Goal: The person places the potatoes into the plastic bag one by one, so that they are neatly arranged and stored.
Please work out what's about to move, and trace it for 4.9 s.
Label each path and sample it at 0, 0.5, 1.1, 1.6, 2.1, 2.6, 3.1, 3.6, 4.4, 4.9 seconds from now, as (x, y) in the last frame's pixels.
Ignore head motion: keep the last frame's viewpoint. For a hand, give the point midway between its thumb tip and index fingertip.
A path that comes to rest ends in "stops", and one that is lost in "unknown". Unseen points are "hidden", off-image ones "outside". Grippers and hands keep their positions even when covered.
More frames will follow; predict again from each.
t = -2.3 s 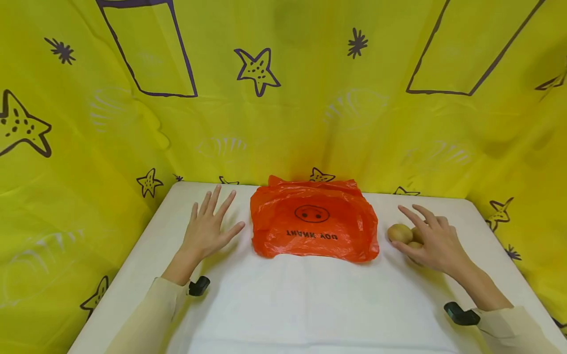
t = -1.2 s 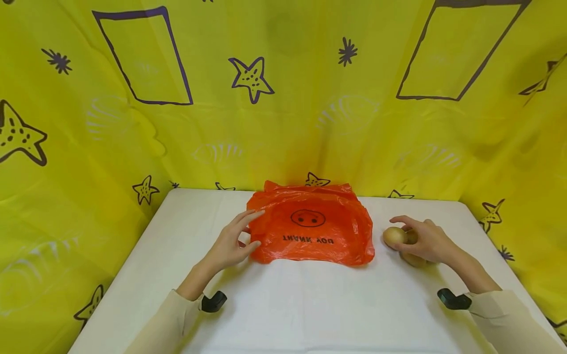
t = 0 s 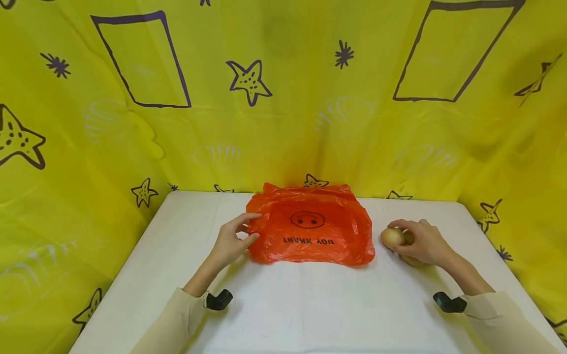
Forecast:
yellow potato: (392, 238) (393, 234) (397, 231) (397, 233) (391, 234) (380, 234) (363, 234) (343, 233) (313, 232) (299, 230)
right hand: (395, 240) (396, 236) (400, 234) (402, 236) (397, 237) (385, 239) (368, 238) (348, 237) (316, 235) (301, 233)

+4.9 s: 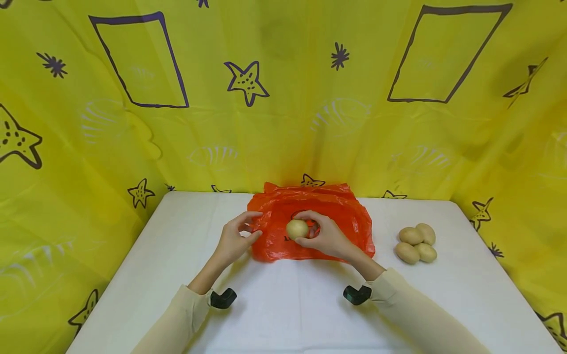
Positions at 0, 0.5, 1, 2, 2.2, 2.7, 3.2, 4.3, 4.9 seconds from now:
yellow potato: (297, 229) (286, 226) (281, 226) stops
right hand: (299, 231) (287, 228) (282, 226) (280, 224) (279, 225) (280, 226) (286, 230) (303, 236) (324, 235)

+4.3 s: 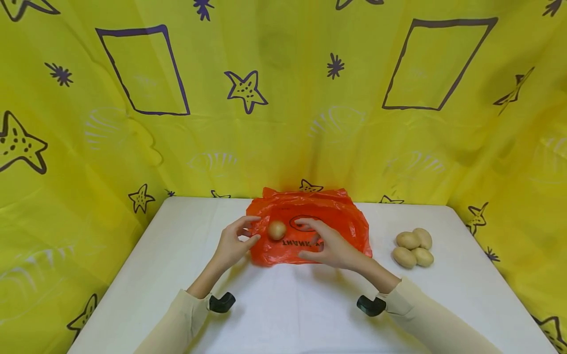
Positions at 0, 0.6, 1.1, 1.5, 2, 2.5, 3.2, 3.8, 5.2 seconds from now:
right hand: (301, 239) (321, 238) (343, 236) (365, 231) (392, 231) (412, 228) (429, 229) (427, 232) (424, 238)

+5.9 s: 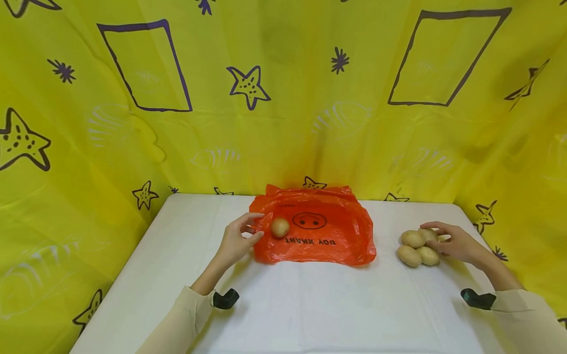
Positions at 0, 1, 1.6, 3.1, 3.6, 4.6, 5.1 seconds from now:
yellow potato: (429, 237) (432, 233) (436, 225) (419, 231) (402, 231) (370, 235) (354, 237)
right hand: (430, 237) (432, 232) (436, 226) (421, 233) (406, 235) (374, 238) (356, 241)

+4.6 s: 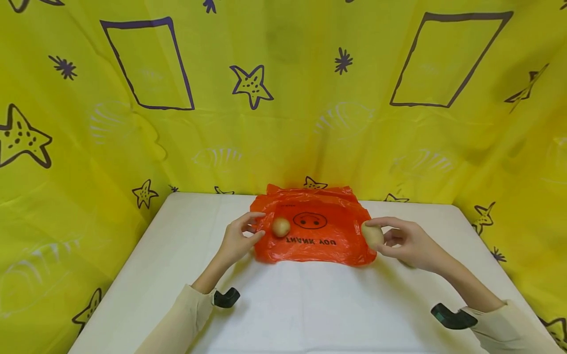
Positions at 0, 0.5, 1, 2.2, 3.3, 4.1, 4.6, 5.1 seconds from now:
yellow potato: (372, 235) (355, 237) (335, 237) (308, 228) (300, 226) stops
right hand: (375, 238) (358, 241) (337, 241) (308, 229) (300, 225) stops

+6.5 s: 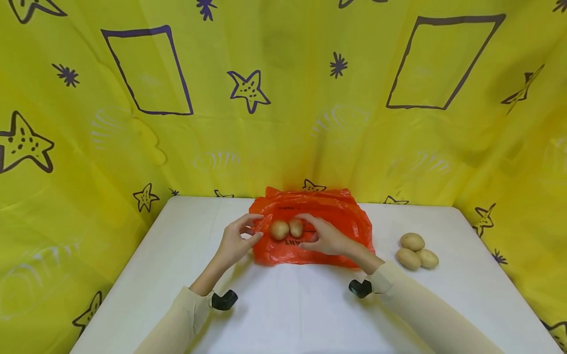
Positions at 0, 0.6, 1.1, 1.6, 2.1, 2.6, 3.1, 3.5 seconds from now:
right hand: (301, 233) (305, 239) (310, 240) (325, 236) (351, 234) (381, 232) (400, 231) (407, 231)

